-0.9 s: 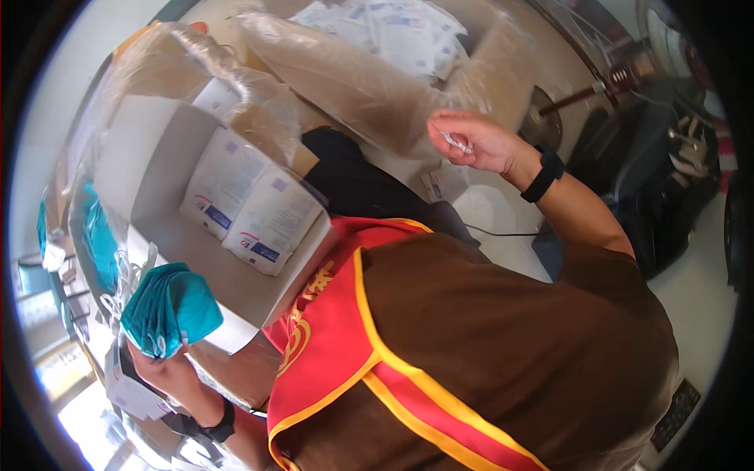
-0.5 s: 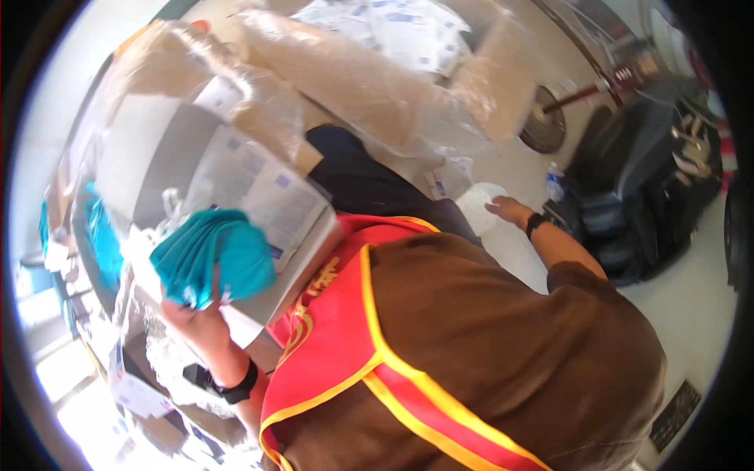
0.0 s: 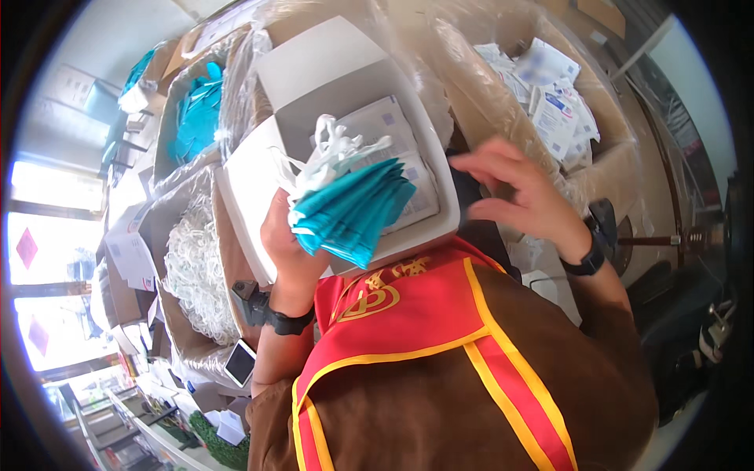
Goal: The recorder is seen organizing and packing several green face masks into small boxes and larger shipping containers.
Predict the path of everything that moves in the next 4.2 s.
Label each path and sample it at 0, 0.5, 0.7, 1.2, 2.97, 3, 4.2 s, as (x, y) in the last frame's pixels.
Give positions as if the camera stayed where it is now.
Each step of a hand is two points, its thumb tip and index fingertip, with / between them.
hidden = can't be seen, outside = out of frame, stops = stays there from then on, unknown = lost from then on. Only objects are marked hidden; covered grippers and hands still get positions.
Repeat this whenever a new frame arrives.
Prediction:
stack of teal face masks with white straps: (351, 210) (339, 148) (353, 106) (347, 144) (341, 274) (342, 259) (313, 159)
left hand: (331, 205)/(307, 177) (330, 209)/(301, 156) (309, 206)/(277, 153) (309, 192)/(327, 147) (346, 318)/(330, 305) (345, 300)/(332, 286) (308, 213)/(296, 209)
right hand: (474, 212)/(464, 175) (359, 140)/(349, 117) (363, 82)/(347, 72) (376, 109)/(348, 124) (513, 346)/(507, 331) (487, 324)/(482, 317) (382, 164)/(371, 174)

